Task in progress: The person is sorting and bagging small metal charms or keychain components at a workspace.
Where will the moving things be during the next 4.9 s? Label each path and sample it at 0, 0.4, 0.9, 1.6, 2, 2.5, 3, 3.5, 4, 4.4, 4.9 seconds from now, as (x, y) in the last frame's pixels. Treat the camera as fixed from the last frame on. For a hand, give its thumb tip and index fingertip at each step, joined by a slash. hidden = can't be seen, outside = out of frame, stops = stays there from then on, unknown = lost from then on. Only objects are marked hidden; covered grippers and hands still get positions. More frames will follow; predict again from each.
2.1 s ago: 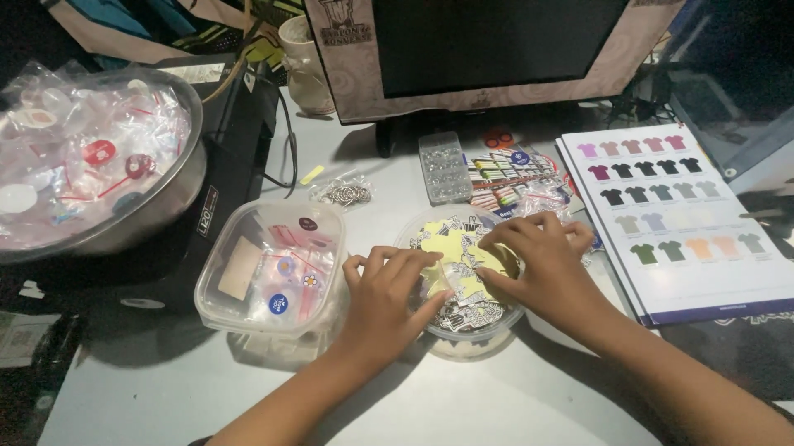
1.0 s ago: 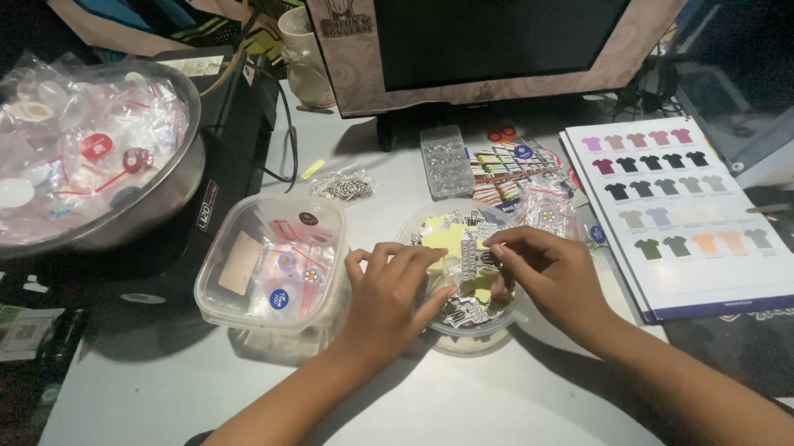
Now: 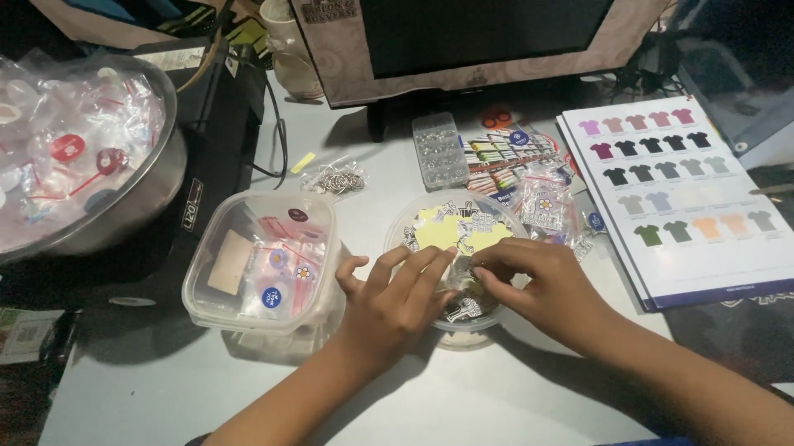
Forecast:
small clear zip bag with purple charm: (457, 278) (459, 279) (466, 284) (464, 292) (474, 298) (469, 300) (430, 268) (434, 272) (438, 275) stops
left hand: (453, 283)/(448, 253) (451, 281)/(456, 255) (438, 281)/(467, 261) (475, 301)/(466, 262) (482, 310)/(476, 270) (479, 309)/(474, 271) (449, 282)/(432, 236) (453, 287)/(440, 239) (458, 292)/(444, 245) stops
right hand: (477, 274)/(473, 271) (478, 276)/(474, 275) (476, 280)/(472, 275) (471, 279)/(468, 273) (469, 293)/(475, 287) (478, 290)/(485, 298) (478, 276)/(483, 244) (481, 281)/(478, 266) (476, 275)/(485, 263) (476, 274)/(485, 267) (495, 245)/(492, 241)

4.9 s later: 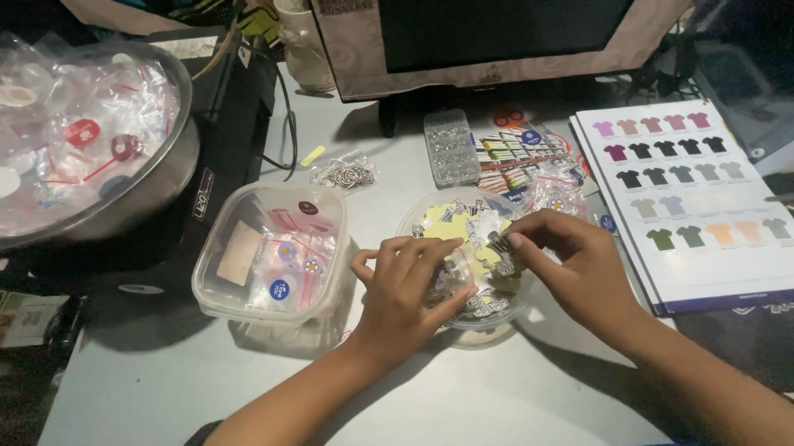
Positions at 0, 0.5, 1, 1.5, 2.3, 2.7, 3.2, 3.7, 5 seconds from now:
small clear zip bag with purple charm: (450, 274) (460, 278) (465, 277) (470, 285) (470, 291) (473, 299) (470, 289) (475, 299) (460, 277)
black-and-white logo sticker: (500, 244) (497, 256) (485, 262) (491, 260) (487, 270) hidden hidden hidden hidden
left hand: (471, 289)/(458, 247) (479, 295)/(464, 249) (478, 292)/(465, 247) (486, 300)/(471, 253) (487, 305)/(470, 259) (490, 306)/(480, 266) (487, 300)/(472, 262) (490, 309)/(482, 262) (462, 276)/(461, 260)
right hand: (510, 243)/(507, 239) (511, 251)/(522, 252) (495, 277)/(503, 262) (490, 270)/(503, 262) (481, 277)/(503, 283) (479, 290)/(486, 299) (482, 284)/(467, 283) (485, 296)/(473, 286) (485, 274)/(485, 277)

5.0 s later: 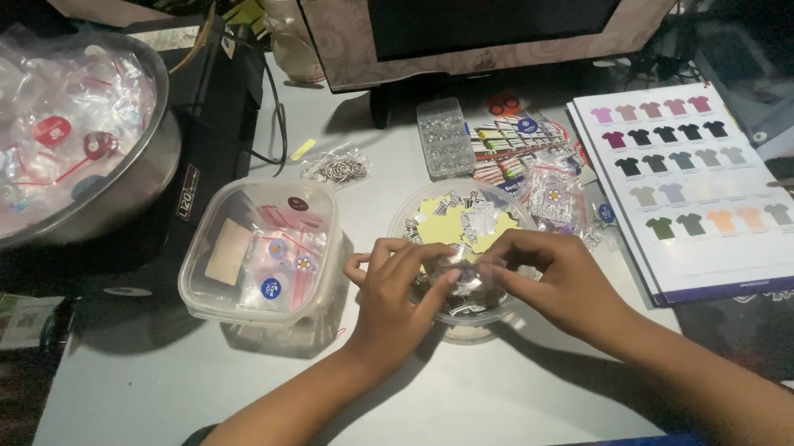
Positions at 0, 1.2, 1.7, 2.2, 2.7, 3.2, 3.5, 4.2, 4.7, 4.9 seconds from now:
small clear zip bag with purple charm: (454, 273) (441, 268) (442, 271) (445, 267) (447, 267) (464, 283) stops
black-and-white logo sticker: hidden hidden (504, 248) (484, 243) (491, 253) (491, 271) (491, 266) (491, 271) (482, 267) (485, 268)
left hand: (456, 272)/(455, 256) (462, 284)/(447, 249) (462, 285)/(450, 247) (462, 283)/(448, 245) (464, 284)/(447, 243) (481, 298)/(463, 256) (485, 301)/(463, 264) (495, 308)/(467, 262) (481, 299)/(459, 261) (485, 295)/(458, 264)
right hand: (480, 269)/(479, 272) (490, 253)/(496, 206) (483, 269)/(491, 244) (510, 237)/(481, 226) (504, 250)/(487, 231) (486, 265)/(482, 256) (477, 277)/(470, 251) (481, 278)/(486, 275) (477, 286)/(461, 274) (480, 282)/(476, 279)

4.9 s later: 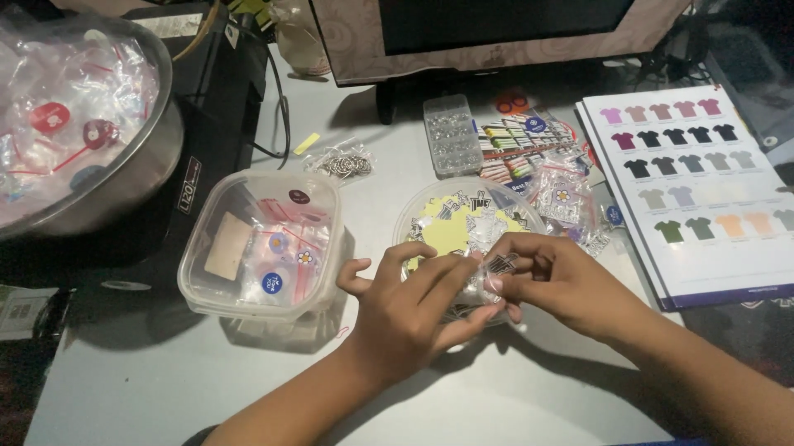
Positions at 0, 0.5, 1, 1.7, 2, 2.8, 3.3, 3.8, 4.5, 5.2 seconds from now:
small clear zip bag with purple charm: (478, 287) (483, 289) (465, 281) (468, 283) (473, 284) (472, 279) (481, 287) (490, 297) (464, 271) (471, 275)
black-and-white logo sticker: (495, 270) (500, 272) (508, 253) (496, 271) (502, 273) (497, 270) hidden hidden (511, 261) (509, 269)
left hand: (497, 298)/(470, 266) (504, 305)/(474, 268) (486, 290)/(454, 257) (492, 294)/(457, 266) (497, 294)/(458, 266) (492, 287)/(461, 256) (492, 296)/(475, 262) (505, 308)/(489, 270) (453, 269)/(442, 263) (457, 275)/(447, 272)
right hand: (489, 284)/(485, 281) (486, 284)/(479, 278) (509, 261)/(506, 253) (483, 281)/(513, 280) (488, 287)/(515, 284) (494, 273)/(488, 276) (485, 286)/(485, 278) (485, 292)/(489, 284) (492, 268)/(498, 267) (493, 281)/(497, 274)

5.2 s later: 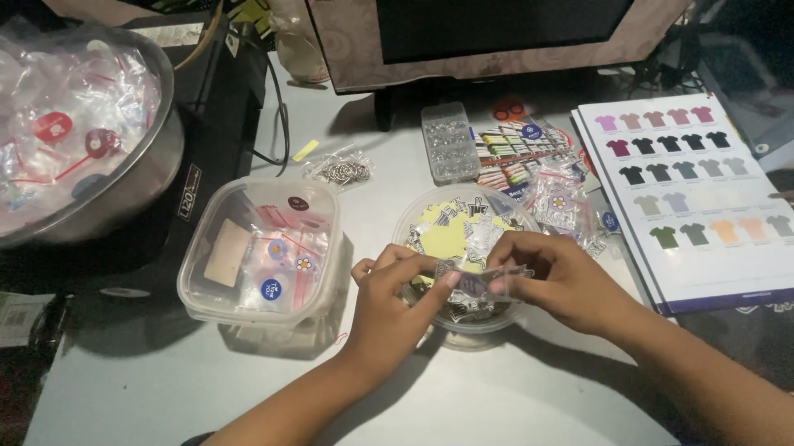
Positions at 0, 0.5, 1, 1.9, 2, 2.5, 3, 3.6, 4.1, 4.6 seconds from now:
small clear zip bag with purple charm: (469, 280) (475, 304) (463, 305) (462, 282) (462, 281) (461, 283) (461, 291) (466, 297) (471, 286) (477, 297)
left hand: (456, 280)/(445, 277) (476, 313)/(462, 304) (474, 300)/(467, 303) (460, 285)/(455, 248) (459, 283)/(453, 242) (470, 293)/(460, 258) (473, 297)/(467, 261) (483, 309)/(478, 268) (464, 286)/(466, 279) (474, 296)/(476, 284)
right hand: (490, 286)/(495, 279) (491, 294)/(509, 291) (487, 305)/(509, 296) (494, 286)/(489, 274) (493, 287)/(493, 284) (495, 284)/(488, 280) (493, 297)/(501, 293) (491, 302)/(487, 292) (488, 288)/(505, 287) (487, 297)/(504, 295)

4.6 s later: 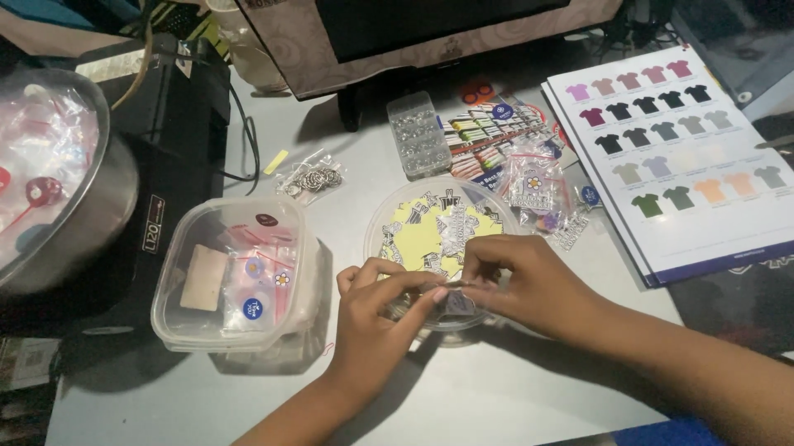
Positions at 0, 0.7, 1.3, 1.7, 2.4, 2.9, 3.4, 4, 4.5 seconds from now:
small clear zip bag with purple charm: (448, 295) (438, 277) (429, 268) (437, 279) (437, 294) (440, 300) (529, 171) (527, 179) (527, 179)
left hand: (443, 295)/(444, 282) (437, 290)/(429, 258) (430, 284)/(415, 267) (437, 294)/(419, 257) (433, 297)/(426, 296) (430, 297)/(427, 302) (414, 304)/(407, 275) (387, 389)/(377, 403) (137, 252)/(143, 254)
right hand: (460, 294)/(475, 290) (460, 277)/(468, 276) (461, 258)/(464, 255) (458, 277)/(451, 266) (451, 292)/(452, 287) (451, 296)/(457, 284) (543, 162)/(545, 167) (491, 320)/(489, 280) (439, 380)/(433, 358)

